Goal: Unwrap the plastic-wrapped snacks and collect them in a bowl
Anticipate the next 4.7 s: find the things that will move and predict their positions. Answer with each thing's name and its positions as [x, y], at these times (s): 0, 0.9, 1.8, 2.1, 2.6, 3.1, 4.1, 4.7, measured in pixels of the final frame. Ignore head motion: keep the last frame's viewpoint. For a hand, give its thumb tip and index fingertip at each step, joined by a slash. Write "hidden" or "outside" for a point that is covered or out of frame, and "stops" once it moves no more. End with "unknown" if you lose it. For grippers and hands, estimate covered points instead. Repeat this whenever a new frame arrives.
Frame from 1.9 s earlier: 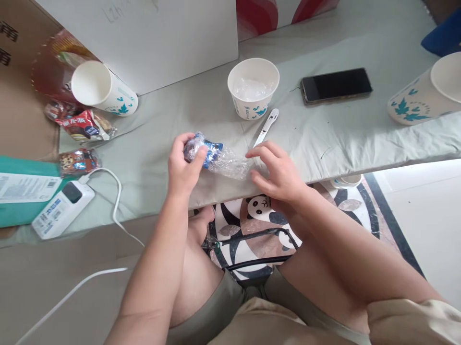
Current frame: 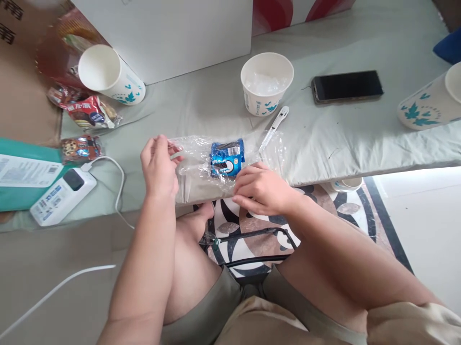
blue cookie packets: [227, 159] [225, 161] [242, 151] [253, 144] [208, 153] [138, 147] [117, 148] [141, 141]
clear plastic wrap: [220, 163] [221, 158] [220, 155] [216, 153] [181, 163] [147, 160] [121, 152] [141, 140]
clear plastic bowl: hidden [18, 22] [18, 22] [18, 22] [18, 22] [18, 22] outside [84, 66]
left hand: [165, 132]/[169, 144] [214, 162]/[216, 156] [189, 167]/[185, 151] [185, 159]/[179, 149] [146, 149]/[148, 139] [111, 138]/[117, 130] [84, 134]/[97, 141] [92, 133]/[120, 123]
right hand: [233, 195]/[240, 200] [227, 177]/[219, 145] [232, 170]/[244, 140] [238, 161]/[254, 135] [193, 170]/[213, 143] [144, 164]/[149, 149] [52, 79]/[35, 78] unknown

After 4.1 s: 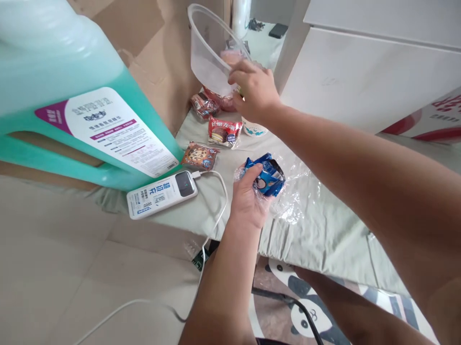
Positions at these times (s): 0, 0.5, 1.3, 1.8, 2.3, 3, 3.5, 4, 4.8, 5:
blue cookie packets: [265, 176] [299, 186] [311, 219] [321, 232] [351, 232] [379, 181] [333, 177] stops
clear plastic wrap: [287, 190] [344, 201] [366, 268] [361, 241] [364, 246] [308, 240] [329, 230] [344, 230] [341, 236] [345, 231]
clear plastic bowl: [218, 53] [272, 102] [351, 174] stops
left hand: [266, 161]/[252, 163] [326, 185]/[308, 168] [373, 232]/[340, 204] [399, 270]/[352, 212] [364, 248]/[350, 223] [290, 190]/[297, 195] [313, 202]/[317, 201] [316, 208]/[310, 201] [309, 191]/[296, 200] [310, 188]/[297, 194]

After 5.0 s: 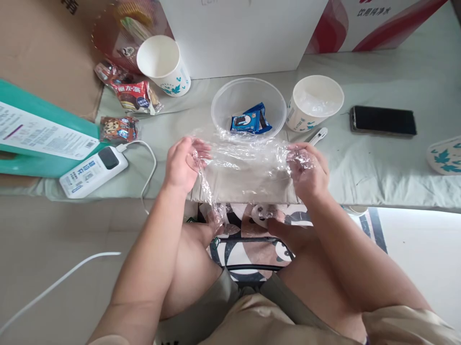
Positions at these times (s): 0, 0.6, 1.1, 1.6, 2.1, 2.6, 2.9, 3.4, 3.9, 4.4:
clear plastic wrap: [246, 167] [247, 165] [256, 160] [256, 175] [269, 177] [262, 165] [253, 172] [259, 219] [264, 166] [255, 194]
left hand: [197, 133]/[199, 145] [211, 159]/[209, 153] [208, 154]/[206, 154] [210, 158]/[206, 163] [207, 142]/[214, 163] [228, 162]/[219, 145] [208, 168]/[206, 140] [226, 163]/[231, 138] [247, 179]/[250, 173] [240, 172]/[236, 176]
right hand: [295, 150]/[284, 151] [295, 149]/[290, 154] [314, 144]/[319, 145] [315, 163]/[311, 163] [334, 169]/[331, 172] [315, 150]/[311, 159] [304, 164]/[307, 150] [261, 199]/[263, 199] [277, 178]/[268, 176] [293, 169]/[279, 175]

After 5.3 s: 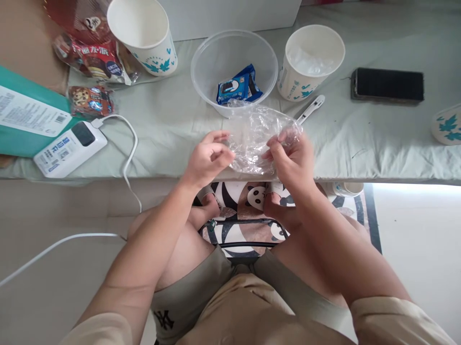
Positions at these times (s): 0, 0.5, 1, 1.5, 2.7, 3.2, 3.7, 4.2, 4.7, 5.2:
clear plastic wrap: [256, 140] [252, 143] [242, 144] [242, 159] [303, 123] hidden hidden hidden hidden hidden
red and yellow snack packets: [99, 60] [99, 60] [99, 60] [99, 60] [99, 60] [99, 60] [99, 60] [99, 60] [104, 75] [214, 105]
clear plastic wrap: [102, 61] [102, 61] [102, 61] [102, 61] [102, 61] [102, 61] [102, 61] [102, 61] [105, 77] [211, 102]
left hand: [237, 152]/[229, 160] [228, 155]/[231, 129] [230, 147]/[228, 143] [215, 144]/[215, 154] [233, 133]/[232, 140] [230, 131]/[229, 139] [206, 116]/[209, 127] [132, 113]/[140, 130] [125, 117]/[128, 127] [152, 103]/[160, 126]
right hand: [269, 140]/[276, 143] [263, 140]/[274, 145] [251, 158]/[260, 158] [272, 149]/[270, 154] [289, 137]/[305, 146] unknown

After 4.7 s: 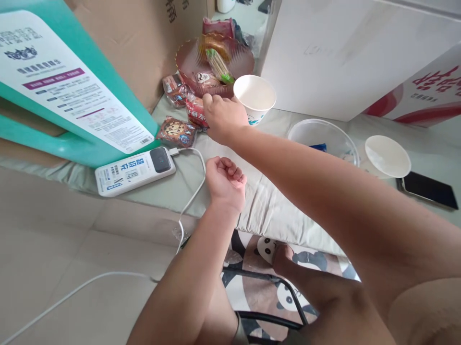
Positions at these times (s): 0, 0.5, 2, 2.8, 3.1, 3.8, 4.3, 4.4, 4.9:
white utility knife: hidden hidden [381, 211] [379, 248] [372, 230] [413, 221] stops
red and yellow snack packets: [197, 110] [342, 185] [307, 198] [322, 197] [304, 183] [307, 209] [314, 213] [313, 212] [311, 206]
clear plastic wrap: [197, 112] [339, 181] [307, 196] [321, 195] [305, 182] [307, 206] [314, 209] [313, 209] [303, 197]
left hand: [220, 156]/[224, 167] [261, 156]/[261, 178] [328, 229]/[306, 187] [351, 243]/[329, 199] [360, 226]/[316, 183] [322, 222]/[316, 202] [338, 215]/[318, 210] [338, 226]/[321, 211] [301, 180]/[283, 184]
right hand: [214, 123]/[207, 110] [329, 206]/[358, 193] [369, 206]/[357, 204] [359, 237]/[342, 253] [357, 223]/[343, 237] [346, 221]/[346, 197] [347, 221]/[335, 218] [351, 221]/[339, 220] [367, 212]/[356, 217]

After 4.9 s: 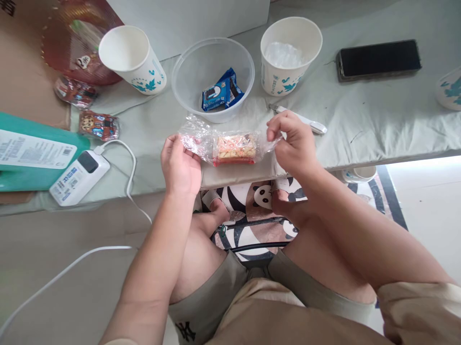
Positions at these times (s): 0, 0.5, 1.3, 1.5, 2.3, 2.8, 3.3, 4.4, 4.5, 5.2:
red and yellow snack packets: [234, 149] [229, 141] [224, 142] [226, 143] [232, 147] [256, 126] [224, 65] [212, 85] stops
clear plastic wrap: [223, 144] [216, 141] [214, 151] [214, 159] [212, 163] [211, 155] [222, 161] [235, 149] [235, 147] [234, 138]
left hand: [182, 130]/[182, 141] [193, 133]/[182, 134] [178, 129]/[173, 137] [200, 159]/[191, 146] [198, 167]/[196, 159] [179, 150]/[171, 149] [186, 159]/[180, 155] [187, 150]/[180, 130] [196, 153]/[186, 128] [172, 136]/[169, 148]
right hand: [271, 131]/[263, 141] [261, 141]/[251, 118] [253, 165]/[252, 169] [252, 154]/[242, 150] [239, 163]/[231, 132] [253, 135]/[249, 112] [226, 86]/[224, 33] [286, 102]/[280, 122] [278, 112]/[275, 128] [301, 89]/[297, 88]

